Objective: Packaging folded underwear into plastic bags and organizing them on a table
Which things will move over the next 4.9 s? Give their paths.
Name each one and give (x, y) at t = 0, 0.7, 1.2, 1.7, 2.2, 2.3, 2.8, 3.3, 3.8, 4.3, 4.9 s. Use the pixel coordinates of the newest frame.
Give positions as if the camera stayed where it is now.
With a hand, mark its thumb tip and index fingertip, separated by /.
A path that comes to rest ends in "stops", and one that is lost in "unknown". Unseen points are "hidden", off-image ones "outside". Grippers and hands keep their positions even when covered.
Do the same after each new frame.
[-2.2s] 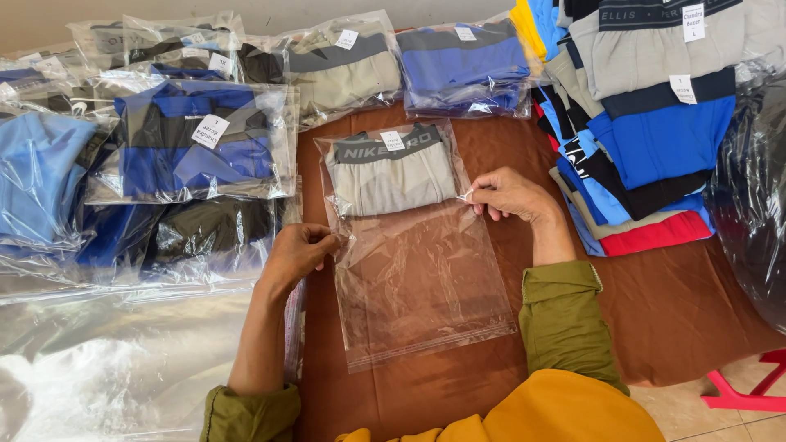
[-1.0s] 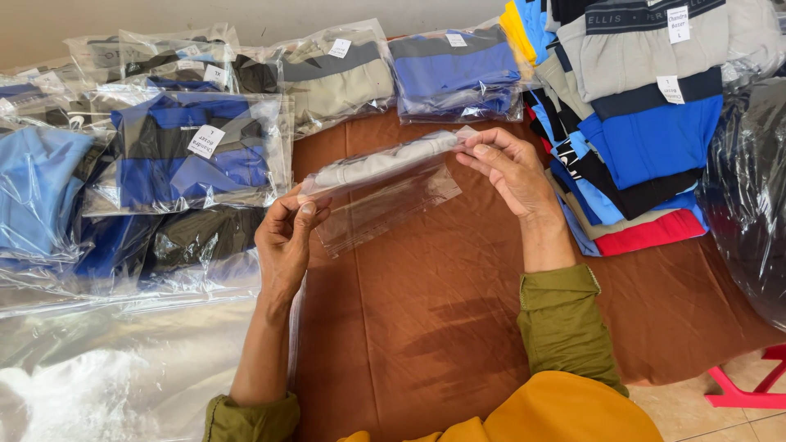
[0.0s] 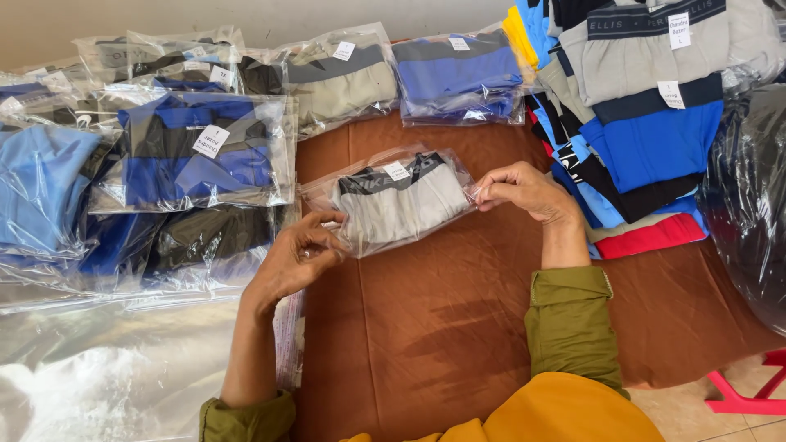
gray Nike Pro underwear in clear bag: (395, 200) (394, 208) (381, 212) (379, 210) (418, 225) (417, 225) (412, 225) (416, 225) (417, 234) (400, 216) (399, 216)
left hand: (342, 258)/(346, 255) (337, 236)/(334, 243) (315, 233)/(313, 223) (329, 230)/(319, 209) (358, 236)/(354, 209) (367, 230)/(355, 204) (407, 260)/(387, 219) (366, 230)/(353, 201) (356, 237)/(340, 199) (338, 222)/(314, 186) (369, 229)/(343, 196)
right hand: (481, 196)/(479, 200) (455, 187)/(458, 183) (443, 177)/(438, 168) (445, 186)/(444, 182) (478, 205)/(490, 210) (480, 184)/(487, 186) (412, 214)/(418, 172) (446, 195)/(443, 171) (464, 201)/(448, 178) (446, 181)/(441, 160) (450, 183)/(453, 181)

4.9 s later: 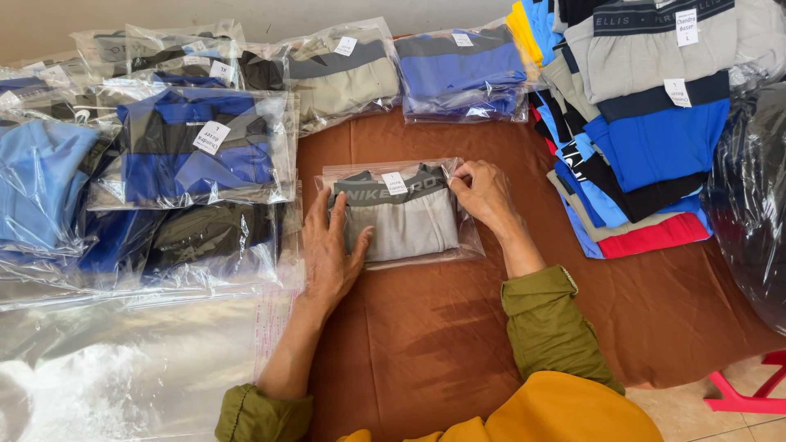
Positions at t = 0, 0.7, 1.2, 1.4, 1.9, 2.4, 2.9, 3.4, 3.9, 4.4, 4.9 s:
gray Nike Pro underwear in clear bag: (400, 215) (407, 211) (402, 213) (401, 211) (403, 212) (405, 210) (403, 211) (400, 201) (387, 186) (383, 192) (401, 121)
left hand: (370, 227)/(344, 194) (393, 247)/(364, 205) (402, 254)/(377, 210) (401, 253)/(378, 211) (394, 245)/(372, 206) (385, 244)/(371, 214) (351, 239)/(334, 232) (351, 227)/(341, 220) (357, 223)/(319, 209) (362, 237)/(327, 208) (366, 228)/(313, 178)
right hand: (452, 182)/(455, 180) (465, 178)/(468, 174) (420, 200)/(426, 163) (419, 202)/(425, 165) (426, 200)/(437, 155) (444, 211)/(455, 170) (456, 209)/(472, 209) (462, 184)/(460, 183) (456, 171)/(452, 166) (441, 184)/(440, 155) (476, 133)/(484, 108)

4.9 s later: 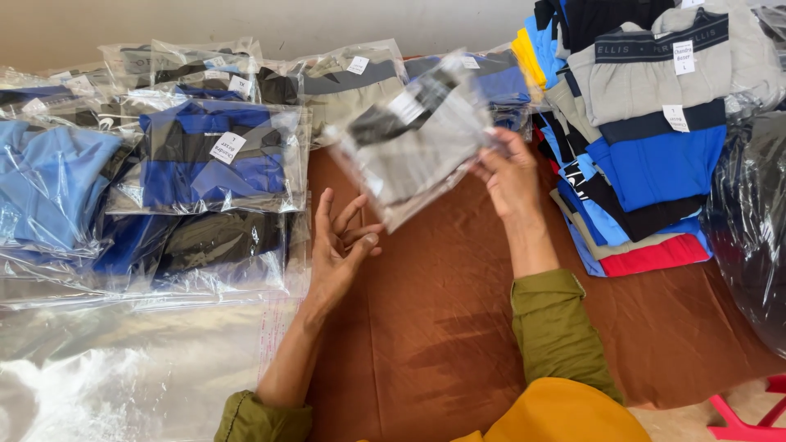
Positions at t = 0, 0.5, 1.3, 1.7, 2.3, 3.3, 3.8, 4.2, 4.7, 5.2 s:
gray Nike Pro underwear in clear bag: (411, 138) (482, 92) stops
empty clear plastic bag: hidden hidden hidden hidden hidden (139, 381) (153, 378) (332, 299) (439, 216) (418, 225)
left hand: (376, 239)/(326, 189) (375, 239)/(332, 192) (375, 240)/(362, 205) (375, 240)/(363, 206) (380, 245)/(382, 224) (291, 207)/(295, 196) (278, 205)/(281, 197) (309, 213)/(312, 202) (389, 263)/(387, 260) (366, 245)/(346, 244)
right hand: (483, 150)/(492, 128) (533, 121)/(553, 112) (480, 152)/(505, 125) (485, 147)/(506, 121) (422, 190)/(418, 183) (322, 300)/(325, 287) (318, 332)/(313, 319) (400, 255)/(405, 251) (529, 212)/(538, 210) (474, 205)/(472, 178)

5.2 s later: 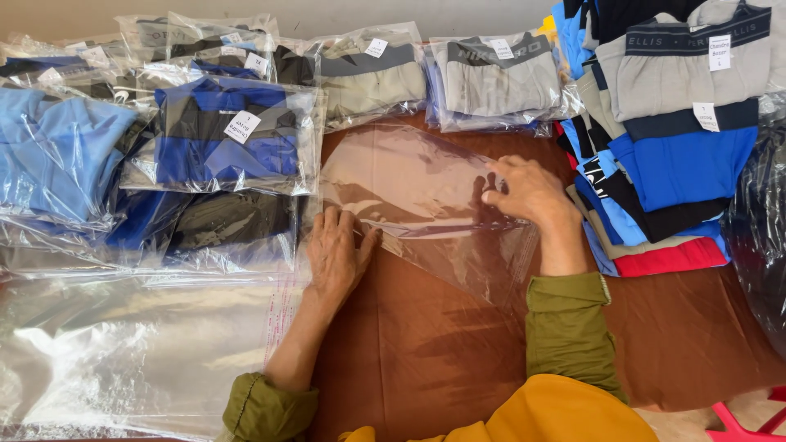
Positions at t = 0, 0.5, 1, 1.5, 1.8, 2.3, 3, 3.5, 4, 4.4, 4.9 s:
empty clear plastic bag: (430, 215) (414, 237) (420, 239) (427, 242) (422, 237) (427, 235) (440, 233) (440, 233) (429, 237) (425, 242) (442, 239)
blue underwear with navy waistband: (688, 155) (688, 155) (688, 155) (688, 155) (688, 155) (688, 155) (688, 155) (692, 157) (482, 181) (446, 181) (440, 192)
left hand: (374, 233)/(355, 231) (376, 227)/(351, 202) (378, 238)/(370, 206) (427, 315)/(423, 294) (422, 296)/(420, 293) (430, 304)/(421, 298) (431, 297)/(423, 295) (430, 297)/(423, 293) (432, 299)/(421, 294) (431, 292)/(425, 290) (419, 261)/(405, 227)
right hand: (486, 198)/(486, 170) (455, 228)/(472, 234) (477, 203)/(484, 204) (484, 207)/(494, 209) (483, 205)/(494, 211) (490, 191)/(490, 197) (652, 156)/(622, 143) (649, 145)/(625, 134) (445, 178)/(419, 186) (418, 203)/(411, 223) (485, 186)/(504, 177)

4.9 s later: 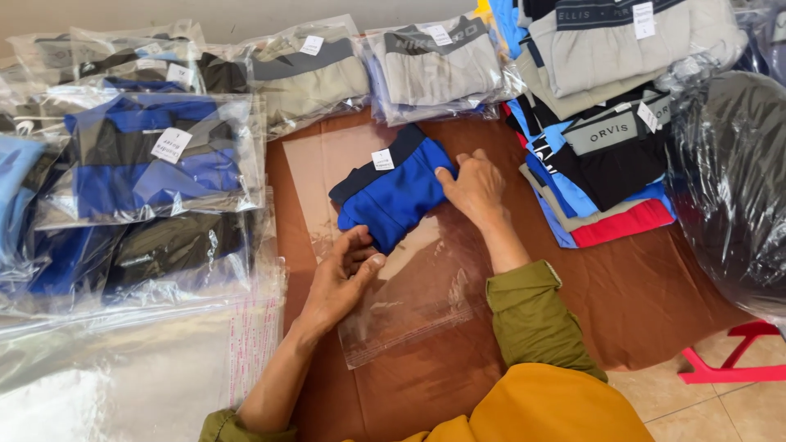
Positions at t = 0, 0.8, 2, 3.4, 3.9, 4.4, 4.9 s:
blue underwear with navy waistband: (393, 187) (387, 186) (394, 220) (404, 229) (404, 232) (403, 236) (401, 228)
left hand: (380, 259)/(362, 226) (357, 242)/(325, 215) (353, 245)/(321, 213) (363, 255)/(331, 218) (360, 243)/(337, 217) (365, 245)/(346, 222) (364, 253)/(352, 226)
right hand: (440, 174)/(458, 163) (429, 174)/(438, 169) (425, 179)/(432, 177) (432, 186)/(426, 176) (428, 186)/(422, 176) (424, 188)/(417, 172) (431, 186)/(422, 167)

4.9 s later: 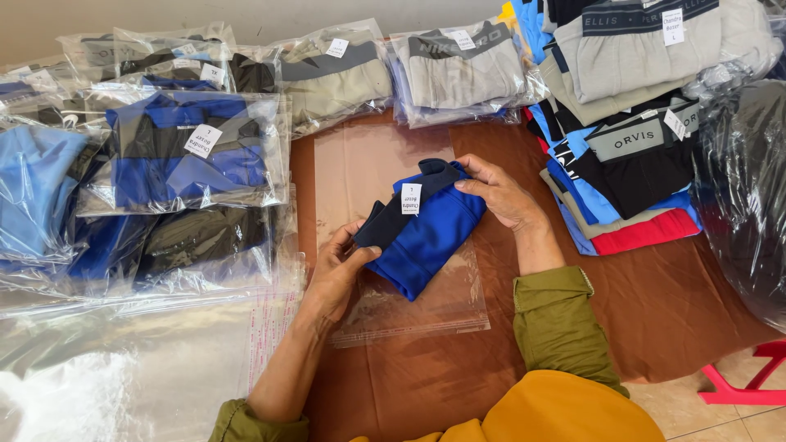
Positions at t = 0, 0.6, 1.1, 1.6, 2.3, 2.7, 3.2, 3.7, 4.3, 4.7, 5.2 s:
blue underwear with navy waistband: (421, 228) (419, 228) (420, 228) (421, 226) (417, 230) (408, 240) (379, 229) (402, 198) (426, 175) (426, 180) (423, 184)
left hand: (383, 252)/(372, 225) (377, 238)/(358, 223) (380, 245)/(367, 238) (379, 244)/(371, 235) (376, 241)/(365, 224) (376, 238)/(365, 222) (371, 236)/(352, 221) (373, 252)/(370, 236) (412, 278)/(391, 244) (391, 258)/(363, 232) (402, 283)/(392, 277)
right hand: (451, 188)/(443, 169) (442, 186)/(439, 168) (441, 189)/(440, 167) (446, 188)/(443, 160) (444, 190)/(438, 165) (420, 221)/(414, 205) (372, 272)/(386, 227) (418, 203)/(414, 183) (446, 179)/(450, 167) (446, 183)/(448, 171) (448, 187)/(448, 178)

